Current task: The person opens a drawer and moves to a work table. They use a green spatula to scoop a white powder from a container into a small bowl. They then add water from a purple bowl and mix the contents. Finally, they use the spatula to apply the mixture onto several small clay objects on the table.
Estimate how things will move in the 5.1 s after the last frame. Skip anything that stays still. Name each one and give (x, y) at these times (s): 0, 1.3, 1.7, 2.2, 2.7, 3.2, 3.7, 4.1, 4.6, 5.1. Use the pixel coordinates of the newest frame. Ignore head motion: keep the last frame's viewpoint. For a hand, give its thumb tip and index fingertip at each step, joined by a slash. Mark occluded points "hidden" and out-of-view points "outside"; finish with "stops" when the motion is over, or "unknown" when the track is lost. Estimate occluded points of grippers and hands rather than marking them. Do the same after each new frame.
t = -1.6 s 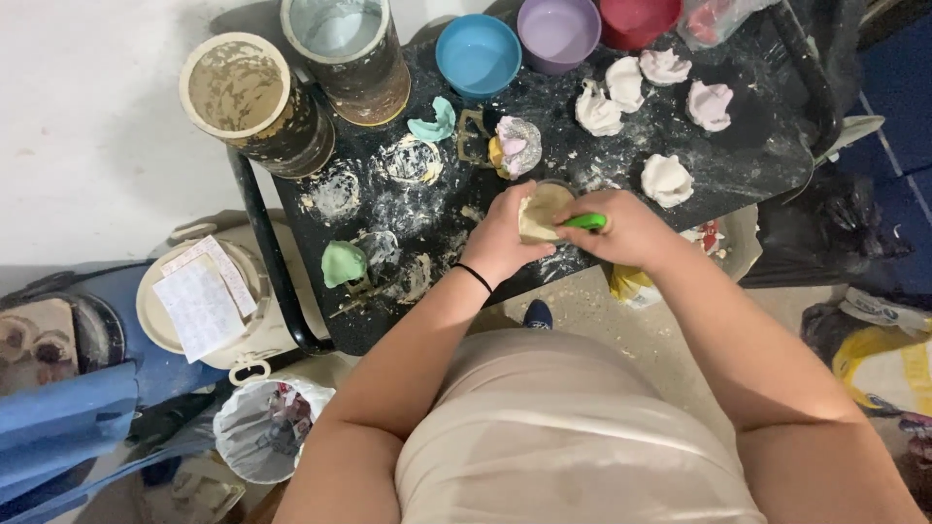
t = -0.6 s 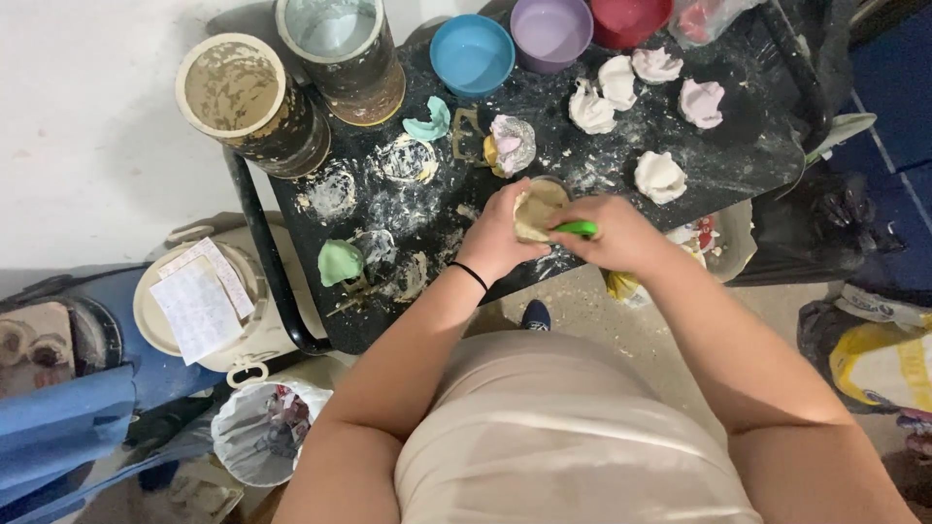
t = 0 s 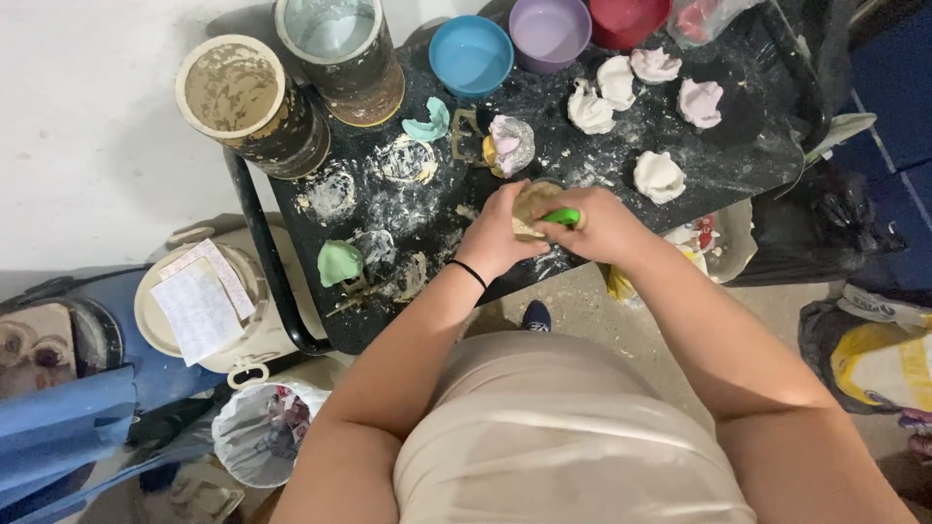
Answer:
green spatula: (553, 217) (566, 244) (566, 244) (566, 244) (566, 244) (566, 244) (566, 244) (566, 244) (564, 244) (581, 228)
purple bowl: (549, 29) (600, 111) (619, 176) (612, 179) (609, 182) (613, 179) (585, 49) (552, 34) stops
left hand: (551, 242)/(525, 183) (518, 266)/(490, 208) (532, 274)/(504, 213) (533, 281)/(504, 215) (533, 289)/(502, 221) (531, 286)/(499, 222) (523, 280)/(482, 221) (506, 279)/(464, 223) (552, 254)/(522, 168) (556, 254)/(532, 180)
right hand: (532, 232)/(531, 218) (603, 163)/(623, 147) (627, 227)/(643, 209) (625, 228)/(640, 210) (626, 228)/(641, 211) (630, 224)/(644, 208) (587, 94)/(603, 90) (550, 71)/(552, 77) (563, 251)/(549, 226) (570, 237)/(563, 225)

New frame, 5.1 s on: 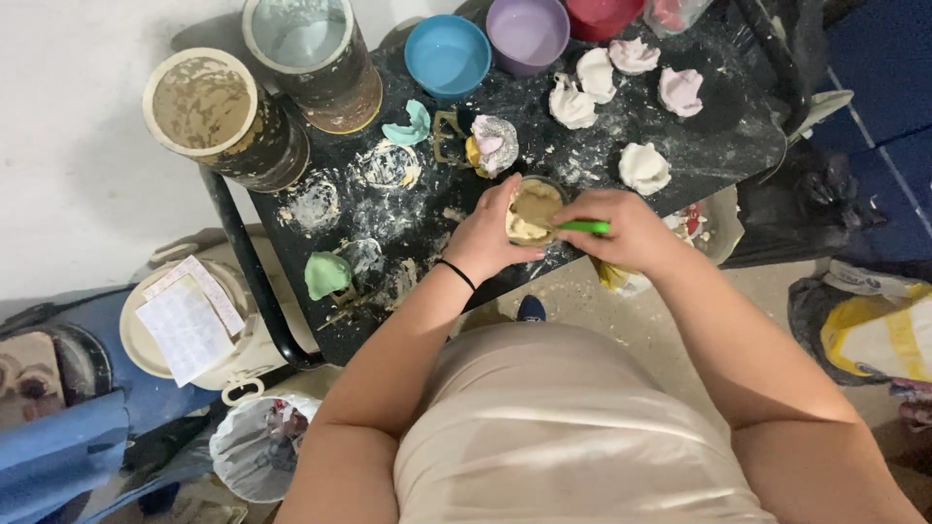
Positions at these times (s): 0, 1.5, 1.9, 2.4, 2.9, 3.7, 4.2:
small mixing bowl of yellow paste: (534, 211) (535, 210) (536, 211) (535, 211) (533, 211) (530, 215) (550, 229)
green spatula: (568, 224) (572, 217) (573, 209) (573, 221) (557, 233) (546, 216) (536, 197)
left hand: (544, 252)/(517, 178) (546, 253)/(516, 177) (546, 251)/(517, 179) (544, 252)/(516, 179) (546, 252)/(517, 178) (485, 198)/(514, 172) (524, 201)/(540, 183)
right hand: (558, 234)/(550, 222) (562, 224)/(554, 219) (562, 217)/(556, 214) (557, 229)/(553, 225) (540, 245)/(538, 237) (572, 213)/(567, 210) (563, 193)/(551, 181)

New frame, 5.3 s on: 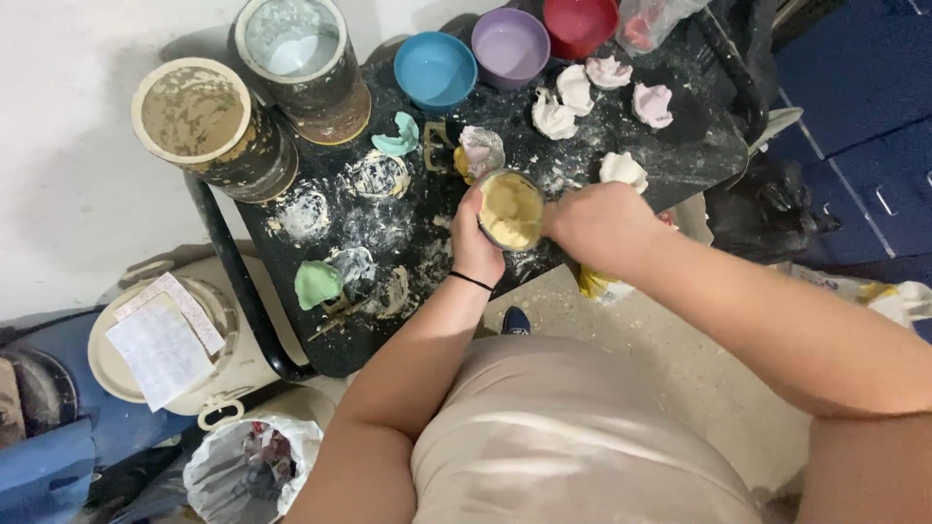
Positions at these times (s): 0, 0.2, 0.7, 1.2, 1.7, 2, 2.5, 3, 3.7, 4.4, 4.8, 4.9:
small mixing bowl of yellow paste: (511, 211) (520, 212) (533, 204) (550, 185) (567, 191) (564, 190) (559, 202) (555, 213) (554, 202) (598, 196) (591, 191) (602, 195)
green spatula: (539, 218) (551, 201) (557, 195) (585, 189) (615, 191) (609, 195) (598, 198) (580, 194) (581, 221) (639, 177) (635, 200) (641, 171)
left hand: (475, 187)/(488, 172) (485, 186)/(498, 174) (504, 179)/(518, 175) (521, 160)/(533, 150) (535, 172)/(546, 161) (531, 166)/(543, 160) (524, 178)/(542, 173) (525, 185)/(543, 184) (526, 176)/(539, 167) (568, 171)/(581, 167) (565, 166)/(575, 164) (570, 172)/(583, 170)
right hand: (558, 224)/(571, 233) (571, 199)/(581, 208) (570, 191)/(583, 208) (606, 187)/(617, 205) (638, 186)/(650, 200) (635, 195)/(645, 208) (627, 194)/(636, 210) (596, 203)/(612, 200) (610, 214)/(621, 230) (653, 174)/(669, 179) (658, 192)/(672, 206) (658, 163)/(672, 177)

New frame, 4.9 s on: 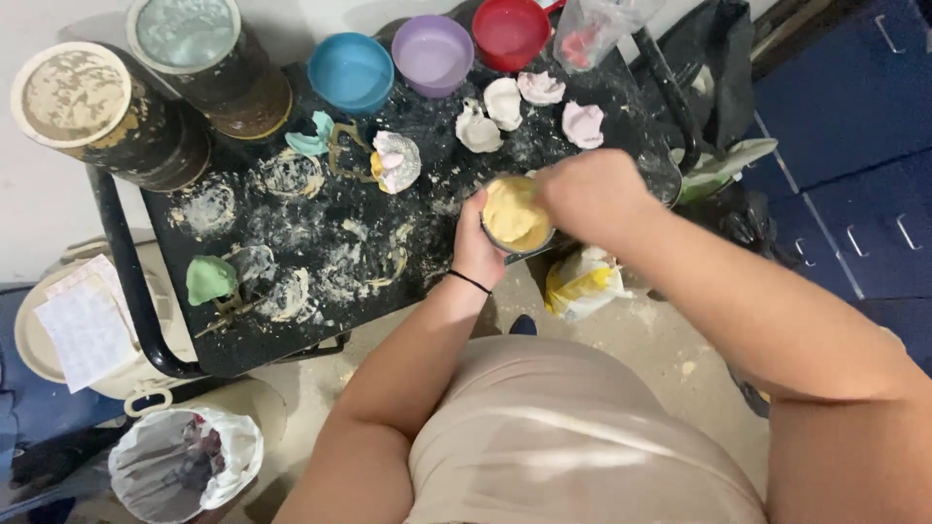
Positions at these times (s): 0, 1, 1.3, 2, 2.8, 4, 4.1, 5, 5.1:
small mixing bowl of yellow paste: (517, 214) (504, 201) (505, 197) (485, 194) (475, 212) (497, 221) stops
green spatula: (533, 194) (522, 220) (518, 197) (574, 204) (537, 222) (651, 191) (655, 174) (610, 154) (607, 157)
pale pink dental mold: (540, 89) (540, 89) (540, 89) (540, 89) (540, 89) (560, 90) (575, 100) (545, 193) (540, 196)
left hand: (482, 188)/(503, 187) (477, 174)/(490, 173) (477, 172)/(491, 175) (442, 161)/(471, 162) (434, 192)/(449, 175) (541, 107)/(542, 94) (551, 119)/(555, 114) (550, 228)/(539, 142) (547, 234)/(535, 146)
right hand: (552, 186)/(562, 202) (549, 213)/(556, 232) (546, 192)/(553, 211) (606, 217)/(589, 205) (549, 220)/(516, 241) (649, 211)/(626, 221) (638, 193)/(623, 195) (561, 199)/(590, 195) (557, 201)/(585, 196)

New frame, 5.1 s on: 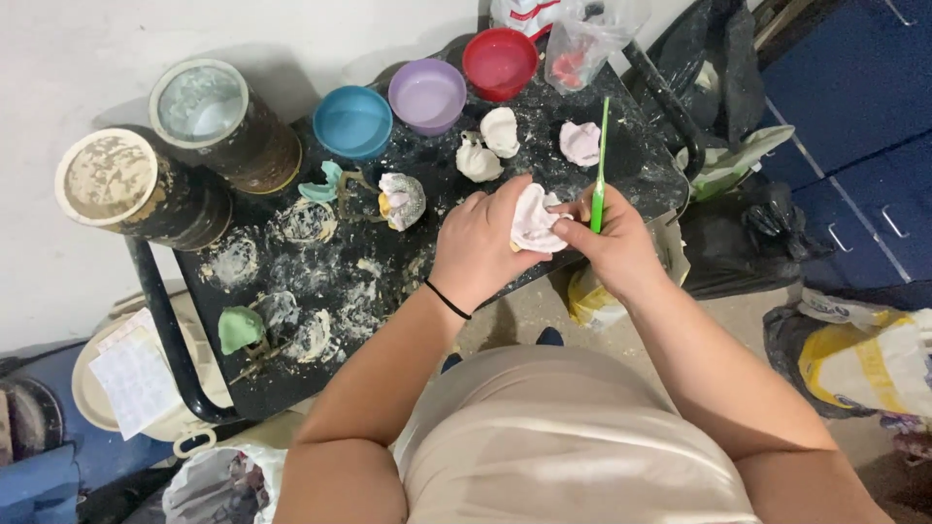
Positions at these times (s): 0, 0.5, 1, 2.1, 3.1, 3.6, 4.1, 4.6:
green spatula: (600, 175) (536, 232) (518, 267) (534, 274) (572, 268) (540, 246) stops
pale pink dental mold: (537, 220) (429, 249) (442, 265) (481, 257) (475, 257) (486, 279) (476, 276) (477, 276)
left hand: (548, 256)/(525, 174) (467, 269)/(410, 214) (477, 280)/(437, 245) (511, 276)/(457, 221) (499, 276)/(451, 221) (504, 297)/(463, 245) stops
right hand: (556, 222)/(583, 214) (560, 251)/(566, 226) (526, 277)/(518, 264) (546, 299)/(549, 282) (582, 281)/(584, 266) (536, 245)/(538, 236) stops

